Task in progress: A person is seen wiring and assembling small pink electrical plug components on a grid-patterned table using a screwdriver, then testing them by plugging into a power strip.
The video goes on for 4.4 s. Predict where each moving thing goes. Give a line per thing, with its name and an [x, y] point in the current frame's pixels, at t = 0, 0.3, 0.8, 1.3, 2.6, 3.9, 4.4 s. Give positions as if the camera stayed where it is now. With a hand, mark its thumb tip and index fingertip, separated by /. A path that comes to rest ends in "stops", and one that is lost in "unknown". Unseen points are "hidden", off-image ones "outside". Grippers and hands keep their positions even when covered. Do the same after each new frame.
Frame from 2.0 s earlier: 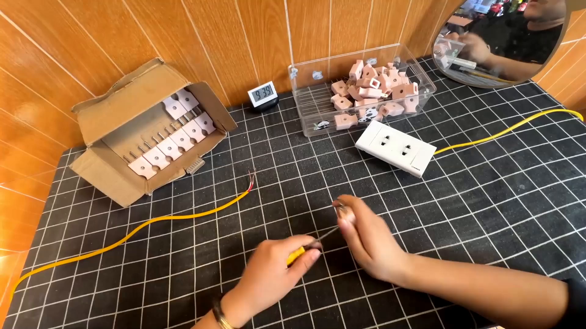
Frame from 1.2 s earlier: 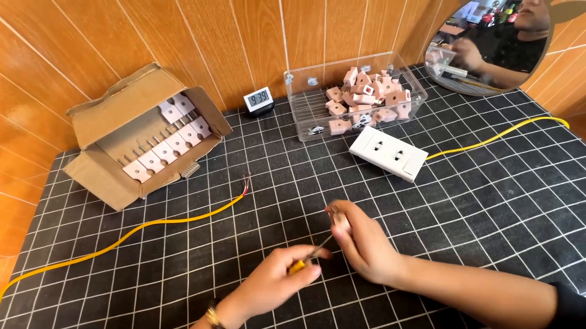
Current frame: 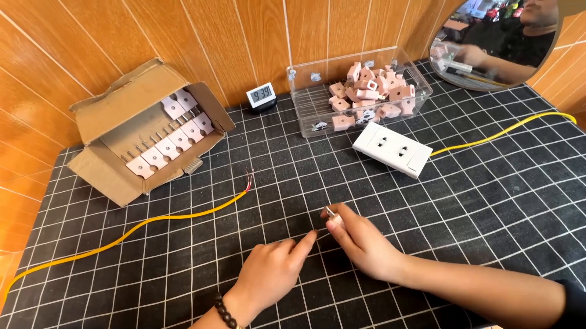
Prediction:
yellow-handled screwdriver: [317, 238] [320, 243] [311, 239] [304, 228] [297, 240] [298, 229] [303, 231]
pink two-pin plug: [335, 219] [338, 216] [337, 216] [354, 196] [344, 206] [348, 197] [347, 199]
left hand: [291, 253]/[312, 233] [319, 253]/[330, 254] [313, 251]/[311, 218] [300, 236]/[312, 223] [294, 234]/[296, 235] [296, 237]/[301, 227] [294, 241]/[301, 228]
right hand: [329, 222]/[323, 219] [336, 223]/[327, 209] [325, 221]/[320, 218] [337, 202]/[336, 192] [348, 211]/[329, 196] [350, 196]/[330, 192] [350, 193]/[329, 188]

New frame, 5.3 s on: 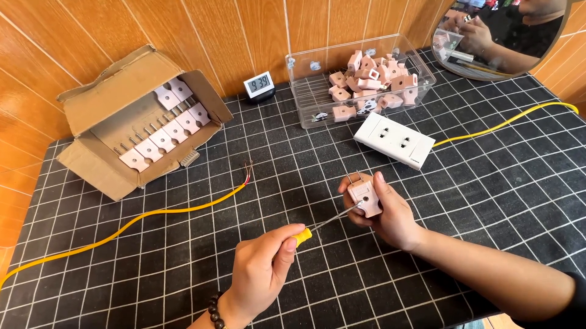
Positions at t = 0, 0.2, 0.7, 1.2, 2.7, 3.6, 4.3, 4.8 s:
yellow-handled screwdriver: [305, 235] [306, 235] [311, 241] [304, 241] [296, 221] [283, 222] stops
pink two-pin plug: [364, 197] [362, 200] [372, 210] [350, 196] [355, 190] [284, 188] [196, 129] [155, 101]
left hand: [292, 242]/[299, 227] [295, 242]/[299, 225] [310, 242]/[327, 247] [313, 245]/[312, 239] [297, 226]/[297, 214] [271, 202]/[272, 187] [147, 132]/[152, 122] [151, 122]/[156, 117]
right hand: [377, 173]/[340, 193] [375, 179]/[343, 192] [380, 217]/[359, 204] [354, 194]/[345, 207] [355, 183]/[347, 184] [323, 243]/[321, 201] [321, 251]/[311, 229] [321, 251]/[311, 233]

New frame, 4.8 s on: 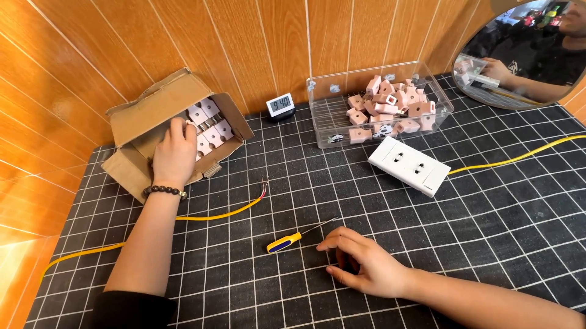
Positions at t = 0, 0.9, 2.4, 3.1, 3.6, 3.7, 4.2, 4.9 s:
pink two-pin plug: [197, 113] [197, 113] [197, 112] [286, 175] [327, 131] [329, 112] [327, 117] [321, 131]
left hand: [181, 136]/[187, 132] [194, 132]/[188, 116] [201, 116]/[194, 115] [278, 173]/[282, 169] [316, 129]/[322, 138] [323, 110]/[322, 114] [329, 106]/[319, 110] [290, 122]/[291, 136]
right hand: [328, 271]/[319, 252] [329, 271]/[320, 258] [328, 271]/[323, 267] [329, 269]/[323, 261] [328, 270]/[324, 265] [329, 271]/[323, 267] stops

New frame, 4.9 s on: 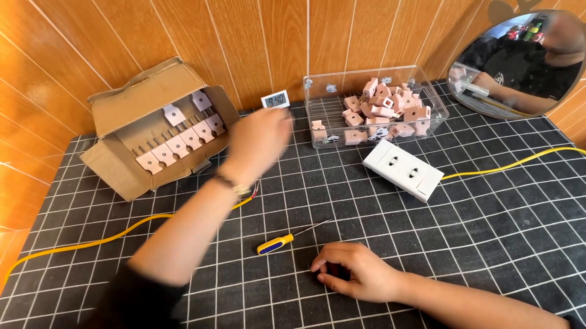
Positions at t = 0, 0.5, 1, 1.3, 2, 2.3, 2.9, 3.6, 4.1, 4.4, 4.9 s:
pink two-pin plug: [174, 114] [172, 110] [179, 109] [188, 103] stops
pink two-pin plug: [353, 118] [353, 118] [353, 118] [353, 118] [353, 118] [353, 118] [353, 118] [353, 118] [348, 100] [344, 90] [336, 260]
left hand: [285, 119]/[285, 133] [185, 107]/[171, 131] [185, 109]/[174, 118] [197, 102]/[183, 114] [179, 105]/[182, 115] [181, 109]/[186, 124] [287, 239]/[284, 218] [301, 276]/[297, 251] [300, 275]/[296, 250] [299, 275]/[296, 249] [279, 257]/[289, 250]
right hand: [318, 277]/[315, 274] [316, 278]/[312, 274] [316, 278]/[312, 276] [315, 278]/[312, 276] [315, 278]/[312, 276] [316, 277]/[312, 275] [316, 277]/[313, 277] [342, 112]/[348, 108] [342, 118]/[354, 108] [333, 91]/[349, 85] [336, 283]/[325, 257]

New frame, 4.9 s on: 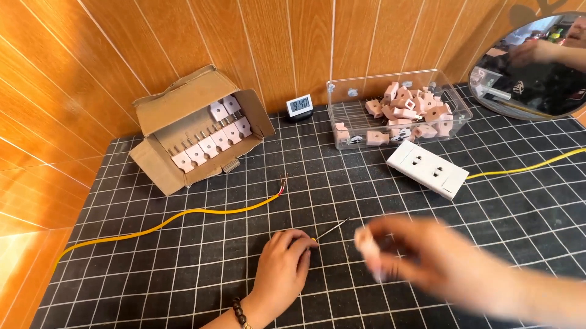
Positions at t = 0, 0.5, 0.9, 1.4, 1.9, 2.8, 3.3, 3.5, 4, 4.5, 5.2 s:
yellow-handled screwdriver: [312, 241] [296, 231] [295, 229] [336, 238] [324, 240] [318, 232] [323, 236] [326, 236] [322, 240] [323, 239] [318, 234]
pink two-pin plug: [368, 249] [361, 278] [359, 249] [364, 227] [367, 220] [377, 218] [381, 215] [385, 215] [380, 217] stops
left hand: [307, 252]/[316, 245] [301, 234]/[298, 220] [298, 233]/[299, 224] [337, 244]/[341, 231] [318, 246]/[321, 233] [314, 236]/[315, 224] [318, 242]/[320, 229] [318, 244]/[322, 230] [315, 244]/[327, 237] [313, 245]/[325, 239] [314, 242]/[320, 221]
right hand: [370, 269]/[357, 246] [360, 279]/[344, 269] [367, 251]/[341, 242] [372, 229]/[347, 218] [377, 221]/[350, 213] [381, 227]/[357, 203] [379, 229]/[356, 206] [386, 228]/[357, 205] [386, 228]/[357, 207] [378, 230]/[352, 217] [372, 234]/[359, 220]

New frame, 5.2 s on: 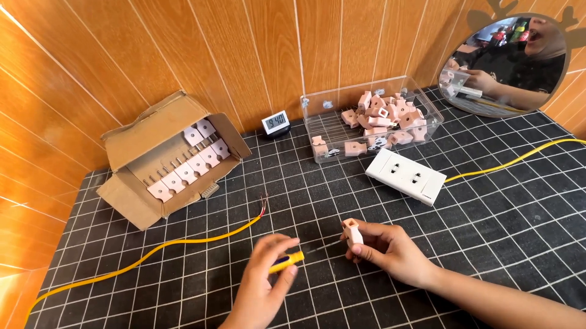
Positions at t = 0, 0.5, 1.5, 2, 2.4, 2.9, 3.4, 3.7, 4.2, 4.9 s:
left hand: [294, 265]/[299, 242] [300, 269]/[304, 247] [292, 265]/[297, 249] [284, 260]/[295, 253] [284, 260]/[294, 251] [301, 269]/[300, 248] [296, 269]/[302, 250] [297, 270]/[298, 245] [296, 269]/[302, 253] [296, 270]/[300, 249]

